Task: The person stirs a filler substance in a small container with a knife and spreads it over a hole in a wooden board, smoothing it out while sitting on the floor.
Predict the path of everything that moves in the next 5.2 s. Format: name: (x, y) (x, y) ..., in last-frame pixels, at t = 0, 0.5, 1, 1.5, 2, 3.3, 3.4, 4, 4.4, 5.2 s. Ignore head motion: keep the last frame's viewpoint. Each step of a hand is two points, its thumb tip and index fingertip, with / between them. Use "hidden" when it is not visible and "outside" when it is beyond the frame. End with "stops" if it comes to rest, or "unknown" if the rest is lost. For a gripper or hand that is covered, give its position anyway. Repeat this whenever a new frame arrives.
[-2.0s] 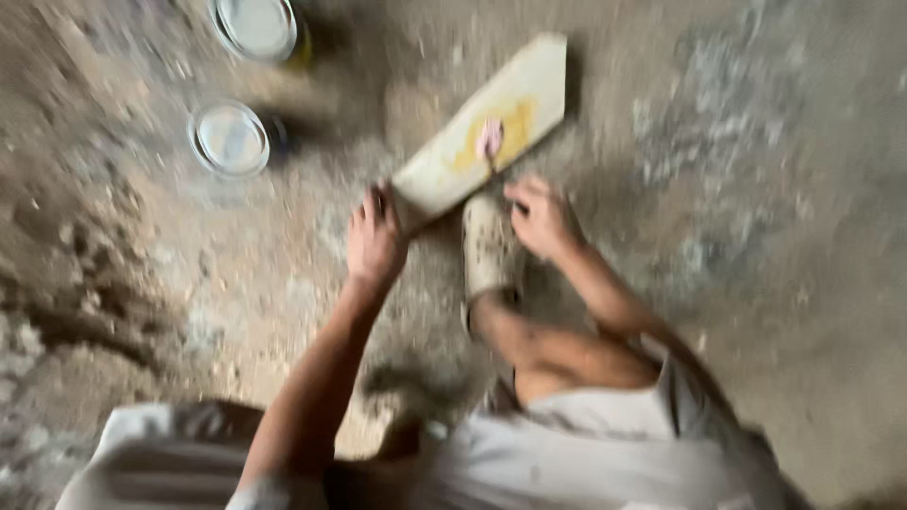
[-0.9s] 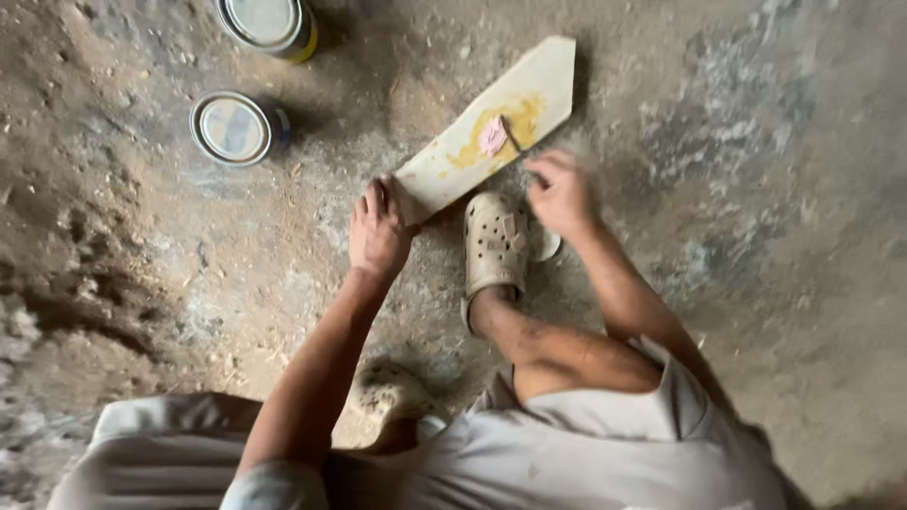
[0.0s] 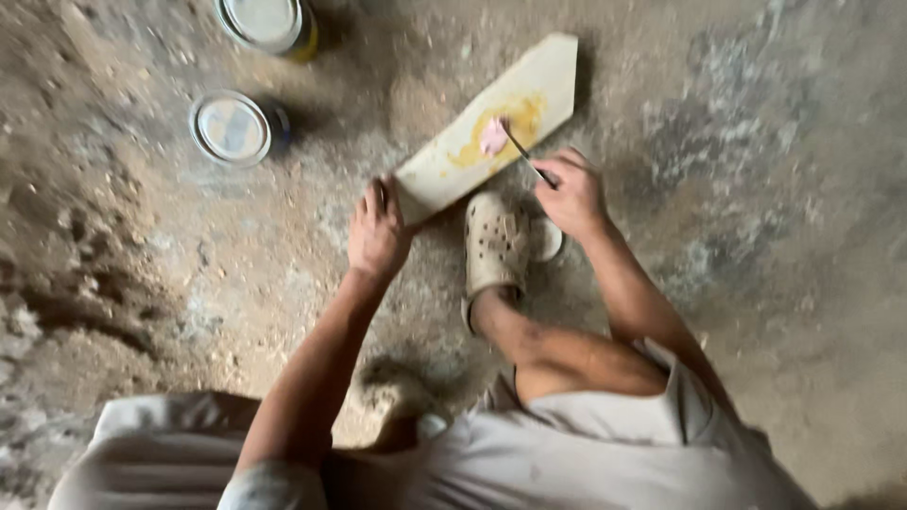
dark-handled knife: (530, 159) (553, 150) (527, 155) (521, 157) (532, 157) (514, 160) (517, 166) (530, 162) (561, 171) (525, 168)
left hand: (420, 230)/(385, 176) (418, 229)/(383, 172) (423, 218)/(383, 162) (418, 221)/(384, 168) (416, 233)/(382, 181) (410, 233)/(389, 182) (414, 237)/(391, 193) (413, 235)/(393, 193) (398, 213)/(378, 162) (398, 216)/(379, 164)
right hand: (533, 186)/(522, 168) (560, 171)/(555, 157) (544, 167)/(539, 154) (540, 180)/(536, 166) (544, 180)/(540, 170) (530, 198)/(523, 178) (534, 207)/(525, 184) (548, 192)/(547, 176) (576, 196)/(571, 177) (540, 180)/(540, 169)

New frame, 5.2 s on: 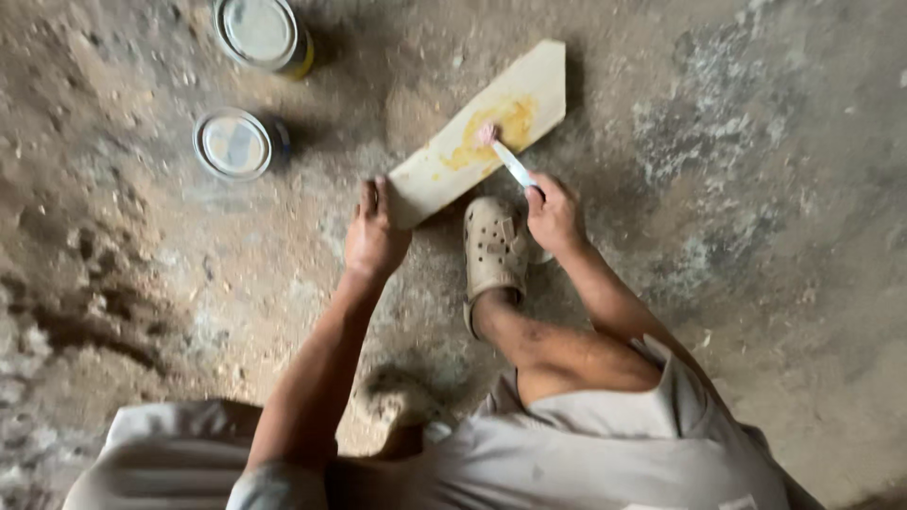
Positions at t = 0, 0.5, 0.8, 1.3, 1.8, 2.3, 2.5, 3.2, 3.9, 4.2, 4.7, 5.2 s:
pale wooden board with yellow stain: (478, 136) (477, 148) (480, 138) (482, 134) (479, 138) (476, 126) (480, 125) (479, 137) (481, 140) (474, 137) (469, 128) (446, 175)
dark-handled knife: (519, 171) (517, 174) (519, 159) (519, 152) (512, 175) (500, 169) (509, 156) (509, 170) (513, 181) (499, 166) (514, 162) hidden
left hand: (397, 224)/(376, 173) (407, 243)/(378, 189) (403, 243)/(381, 194) (402, 239)/(381, 190) (399, 242)/(378, 192) (399, 226)/(378, 178) (403, 230)/(378, 184) (402, 245)/(380, 197) (403, 231)/(376, 179) (392, 237)/(370, 186) (375, 195)/(367, 187) (443, 214)/(426, 192)
right hand: (533, 182)/(533, 172) (527, 193)/(521, 178) (526, 192)/(519, 186) (527, 185)/(518, 175) (522, 199)/(513, 188) (525, 188)/(514, 174) (523, 186)/(514, 174) (522, 192)/(519, 178) (533, 184)/(532, 175) (518, 178)/(516, 164) (516, 187)/(507, 170) (372, 205)/(357, 184)

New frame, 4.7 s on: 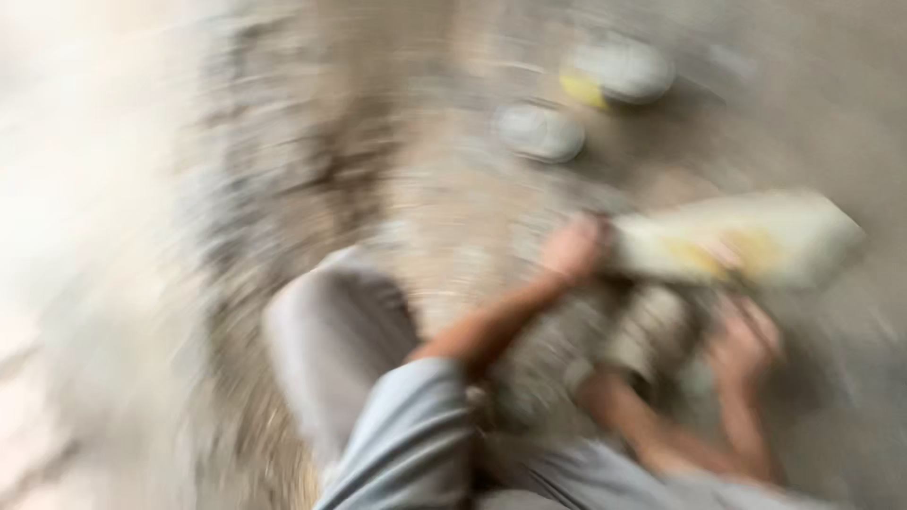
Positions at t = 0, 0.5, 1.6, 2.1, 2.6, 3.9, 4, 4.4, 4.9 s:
pale wooden board with yellow stain: (734, 244) (679, 264) hidden hidden hidden outside outside outside outside
dark-handled knife: (740, 295) hidden hidden hidden hidden outside outside outside outside
left hand: (606, 236)/(601, 225) (653, 290)/(642, 262) unknown
right hand: (724, 315)/(727, 296) (609, 243)/(609, 220) outside unknown

